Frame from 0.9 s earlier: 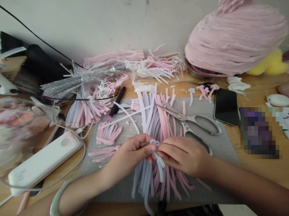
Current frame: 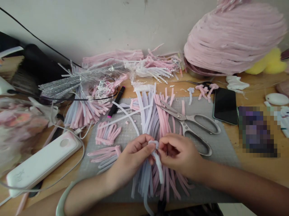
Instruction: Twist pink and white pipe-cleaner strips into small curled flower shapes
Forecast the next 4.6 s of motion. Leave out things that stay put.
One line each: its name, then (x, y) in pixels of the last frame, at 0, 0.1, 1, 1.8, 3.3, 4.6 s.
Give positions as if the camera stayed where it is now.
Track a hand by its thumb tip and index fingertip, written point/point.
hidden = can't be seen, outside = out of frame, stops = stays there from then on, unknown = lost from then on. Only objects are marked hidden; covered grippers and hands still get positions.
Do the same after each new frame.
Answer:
pale lavender-white pipe-cleaner flower: (155, 150) (156, 148) (156, 149) (155, 148) (155, 149) (158, 141)
left hand: (157, 143)/(156, 147) (158, 145)/(156, 145) (156, 148)/(156, 149) (157, 141)/(154, 147) (156, 140)/(154, 141) (155, 141)/(156, 150)
right hand: (160, 153)/(162, 155) (158, 147)/(160, 150) (158, 150)/(160, 149) (156, 145)/(159, 149) (157, 143)/(160, 147) (157, 141)/(156, 141)

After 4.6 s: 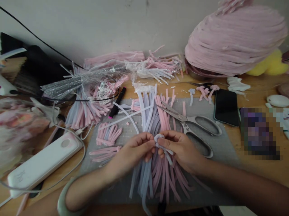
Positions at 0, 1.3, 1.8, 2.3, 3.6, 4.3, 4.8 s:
pale lavender-white pipe-cleaner flower: (159, 143) (159, 143) (157, 145) (157, 148) (156, 143) (151, 143) (152, 139)
left hand: (156, 142)/(156, 151) (158, 142)/(157, 150) (153, 142)/(154, 146) (152, 149)/(153, 152) (156, 143)/(154, 152) (157, 141)/(152, 152) (156, 141)/(154, 141)
right hand: (158, 142)/(157, 142) (158, 142)/(161, 142) (156, 142)/(157, 142) (157, 147)/(158, 146) (156, 144)/(160, 145) (156, 146)/(159, 146) (160, 137)/(161, 139)

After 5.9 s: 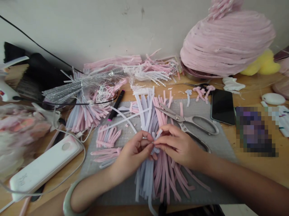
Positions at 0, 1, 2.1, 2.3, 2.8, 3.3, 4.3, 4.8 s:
pale lavender-white pipe-cleaner flower: (154, 145) (150, 146) (150, 139) (151, 139) (152, 142) (153, 143) (150, 144) (153, 151)
left hand: (157, 144)/(153, 142) (157, 151)/(155, 140) (150, 137)/(151, 143) (151, 137)/(151, 143) (154, 142)/(153, 149) (153, 143)/(153, 150) (154, 147)/(152, 143) (155, 151)/(150, 152)
right hand: (160, 145)/(154, 143) (160, 147)/(156, 147) (159, 144)/(155, 141) (159, 143)/(155, 141) (154, 148)/(156, 148) (156, 149)/(158, 149) (157, 146)/(154, 146) (154, 148)/(155, 155)

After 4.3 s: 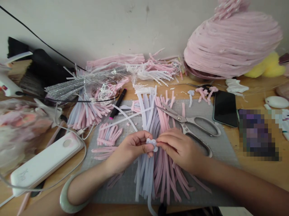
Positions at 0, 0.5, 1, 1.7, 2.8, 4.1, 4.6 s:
pale lavender-white pipe-cleaner flower: (152, 144) (154, 150) (155, 139) (155, 139) (156, 143) (157, 151) (156, 149)
left hand: (156, 146)/(153, 143) (157, 151)/(152, 151) (152, 148)/(155, 142) (152, 141)/(156, 145) (156, 142)/(156, 138) (158, 145)/(155, 150) (157, 145)/(152, 151)
right hand: (159, 145)/(156, 145) (156, 147)/(157, 155) (160, 142)/(159, 146) (158, 145)/(156, 148) (157, 139)/(156, 143) (160, 149)/(160, 153) (159, 148)/(160, 152)

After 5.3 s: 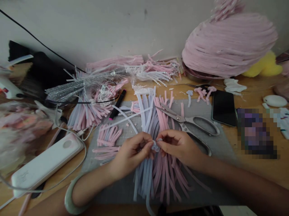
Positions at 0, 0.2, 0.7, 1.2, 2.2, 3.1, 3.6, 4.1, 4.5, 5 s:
pale lavender-white pipe-cleaner flower: (155, 146) (156, 147) (155, 154) (155, 156) (153, 151) (155, 146) (152, 149) (154, 140) (153, 140) (157, 134)
left hand: (152, 144)/(152, 147) (156, 147)/(152, 151) (152, 152)/(152, 156) (147, 158)/(148, 163) (154, 144)/(152, 150) (155, 142)/(153, 145) (153, 143)/(149, 146) (153, 136)/(152, 140) (154, 136)/(153, 141) (153, 143)/(152, 136)
right hand: (157, 144)/(157, 146) (158, 143)/(153, 143) (155, 149)/(150, 150) (153, 152)/(151, 153) (154, 147)/(157, 149) (156, 143)/(156, 144) (154, 148)/(150, 149) (156, 138)/(152, 137) (157, 139)/(155, 136) (157, 138)/(154, 140)

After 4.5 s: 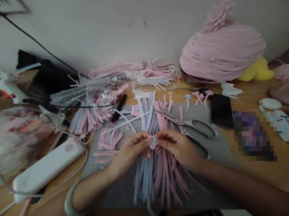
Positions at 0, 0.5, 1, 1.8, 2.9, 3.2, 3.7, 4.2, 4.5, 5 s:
pale lavender-white pipe-cleaner flower: (153, 143) (156, 136) (152, 140) (151, 144) (149, 138) (150, 142) (149, 146) (155, 151) (152, 149) (152, 149)
left hand: (154, 139)/(153, 143) (153, 145)/(152, 138) (155, 143)/(149, 150) (152, 140)/(150, 154) (151, 143)/(151, 131) (154, 143)/(153, 136) (154, 149)/(154, 139) (157, 150)/(157, 147) (154, 144)/(153, 148) (151, 144)/(150, 146)
right hand: (156, 141)/(155, 138) (157, 141)/(154, 143) (157, 145)/(155, 147) (156, 149)/(153, 149) (156, 150)/(157, 154) (157, 149)/(159, 156) (156, 161)/(156, 153) (153, 166)/(155, 164) (158, 154)/(159, 155) (159, 144)/(156, 138)

